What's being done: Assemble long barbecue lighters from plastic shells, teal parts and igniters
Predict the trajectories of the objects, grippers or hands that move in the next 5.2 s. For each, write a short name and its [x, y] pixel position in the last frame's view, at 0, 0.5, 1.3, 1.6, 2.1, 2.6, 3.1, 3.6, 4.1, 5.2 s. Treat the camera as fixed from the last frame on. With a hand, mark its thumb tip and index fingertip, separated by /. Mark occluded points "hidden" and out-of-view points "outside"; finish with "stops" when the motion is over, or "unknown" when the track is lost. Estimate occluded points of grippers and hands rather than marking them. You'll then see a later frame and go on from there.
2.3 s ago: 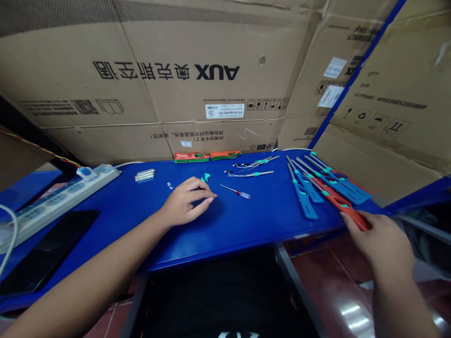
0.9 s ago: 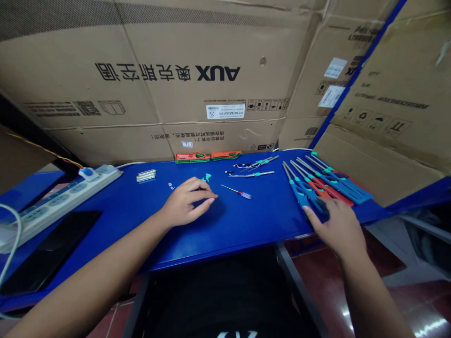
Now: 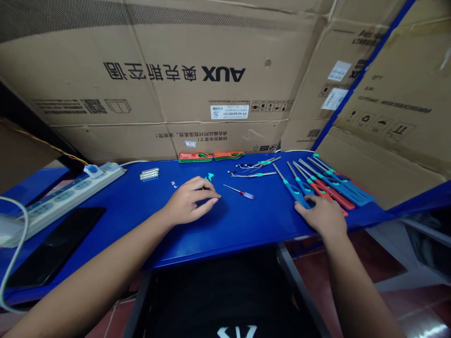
pair of blue long barbecue lighters: [299, 191] [298, 192] [329, 189] [332, 191] [327, 189] [329, 189] [329, 187] [333, 189] stops
left hand: [215, 201]/[221, 199] [215, 201]/[221, 199] [215, 201]/[222, 200] [216, 201]/[222, 199] [216, 202]/[222, 200] [217, 201]/[223, 200] [217, 203]/[223, 201] [217, 204]/[223, 202] [217, 204]/[223, 202] [191, 161]/[192, 157]
right hand: [296, 201]/[303, 200] [297, 203]/[303, 201] [327, 199]/[334, 197] [329, 195]/[337, 194] [323, 194]/[329, 189] [326, 193]/[330, 186] [326, 189]/[337, 188] [332, 199]/[340, 195] [333, 198]/[338, 193] [257, 179]/[256, 178]

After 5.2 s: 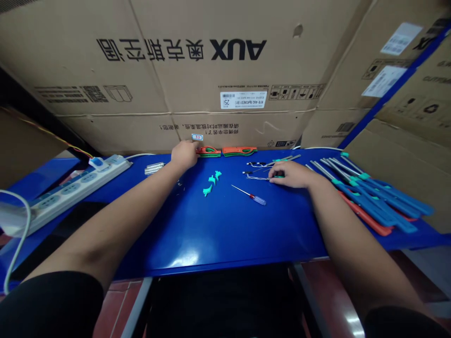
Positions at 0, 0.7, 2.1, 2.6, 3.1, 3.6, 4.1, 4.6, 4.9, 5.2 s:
orange plastic lighter shell half: [204, 149] [234, 205] [216, 211] [217, 209] [216, 210] stops
wired igniter with metal tube: [275, 177] [273, 178] [234, 210] [235, 207] [234, 212] [229, 210] [227, 212] [229, 209] stops
left hand: [197, 155]/[199, 151] [221, 207]/[225, 206] [215, 209]/[219, 209] [215, 209]/[216, 209] [216, 209]/[216, 210] [217, 210]/[217, 210] [215, 211]/[218, 210] [217, 210]/[222, 209] [216, 210]/[224, 216] [215, 210]/[225, 217]
right hand: [270, 180]/[269, 179] [270, 180]/[269, 181] [242, 215]/[241, 217] [244, 213]/[242, 213] [247, 217]/[242, 223] [226, 211]/[220, 209] [226, 212]/[219, 214] [235, 213]/[236, 210] [241, 220]/[240, 221] [243, 219]/[237, 218]

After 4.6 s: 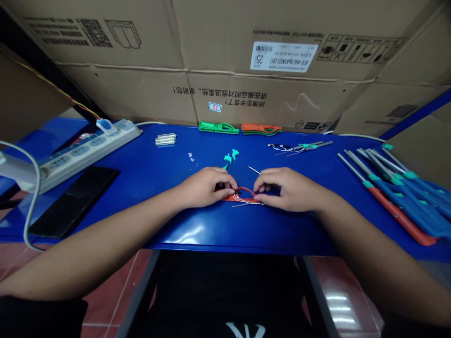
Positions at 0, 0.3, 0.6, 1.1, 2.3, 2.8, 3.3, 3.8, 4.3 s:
left hand: [233, 192]/[238, 191] [232, 192]/[240, 199] [231, 192]/[241, 200] [230, 192]/[241, 200] [230, 190]/[240, 199] [227, 197]/[239, 202] [235, 204]/[239, 202] stops
right hand: [254, 198]/[254, 194] [259, 206]/[257, 206] [261, 205]/[254, 203] [260, 206]/[258, 206] [252, 198]/[245, 202] [253, 202]/[248, 205] [267, 201]/[260, 201] [264, 197]/[257, 202] [264, 196]/[257, 202]

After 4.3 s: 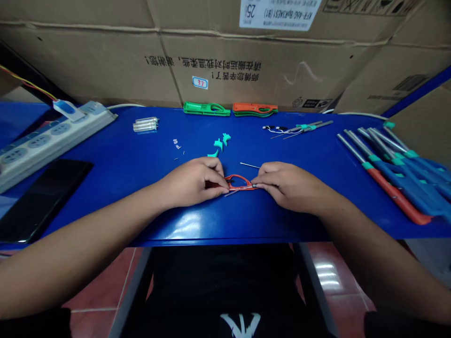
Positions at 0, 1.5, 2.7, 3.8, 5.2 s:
orange plastic lighter shell half: [231, 185] [234, 188] [239, 185] [233, 184] [217, 179]
right hand: [258, 184]/[250, 190] [258, 186]/[252, 186] [258, 179]/[250, 182] [258, 184]/[249, 182] [246, 203]/[245, 204]

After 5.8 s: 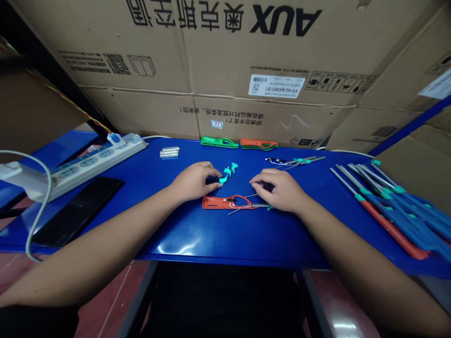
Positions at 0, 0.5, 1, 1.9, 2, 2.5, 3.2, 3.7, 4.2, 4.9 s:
orange plastic lighter shell half: [223, 203] [223, 203] [223, 203] [234, 199] [235, 200] [227, 202] [224, 203] [222, 204] [222, 204] [218, 205]
wired igniter with metal tube: [263, 206] hidden hidden [259, 205] [259, 205] [258, 205] [254, 204] [253, 205] stops
teal plastic trigger: [223, 179] [245, 188] [237, 190] [241, 202] [241, 201] [239, 200] [239, 201] stops
left hand: [221, 184]/[222, 178] [236, 194]/[240, 190] [238, 193]/[235, 197] [244, 230]/[241, 225] [243, 224]/[241, 221] [227, 199]/[228, 199] [227, 200]/[228, 201] [226, 201]/[228, 201] [226, 201]/[227, 202] [223, 201]/[222, 202]
right hand: [254, 186]/[250, 186] [241, 193]/[238, 189] [245, 196]/[239, 194] [248, 204]/[247, 208] [248, 204]/[247, 209] [248, 204]/[247, 207] [247, 206]/[243, 206] [247, 206]/[243, 207] [242, 205]/[241, 209] [236, 208]/[241, 208]

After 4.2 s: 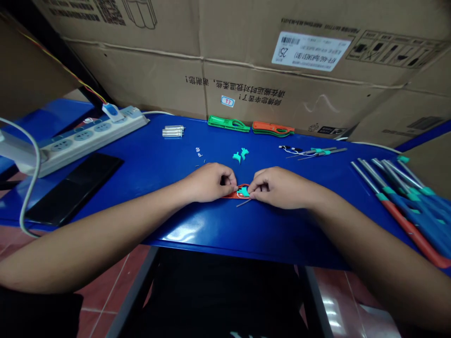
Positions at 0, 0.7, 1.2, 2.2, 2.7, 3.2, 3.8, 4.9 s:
left hand: [233, 190]/[234, 190] [230, 189]/[228, 191] [237, 187]/[229, 190] [236, 186]/[243, 187] [237, 187]/[244, 186] [235, 187]/[245, 187] [236, 187]/[244, 187] [242, 198]/[246, 188]
right hand: [251, 195]/[248, 199] [244, 198]/[249, 199] [250, 196]/[250, 200] [252, 198]/[249, 199] [260, 198]/[257, 199] [259, 196]/[257, 198] [258, 198]/[261, 203] [261, 203]/[257, 202]

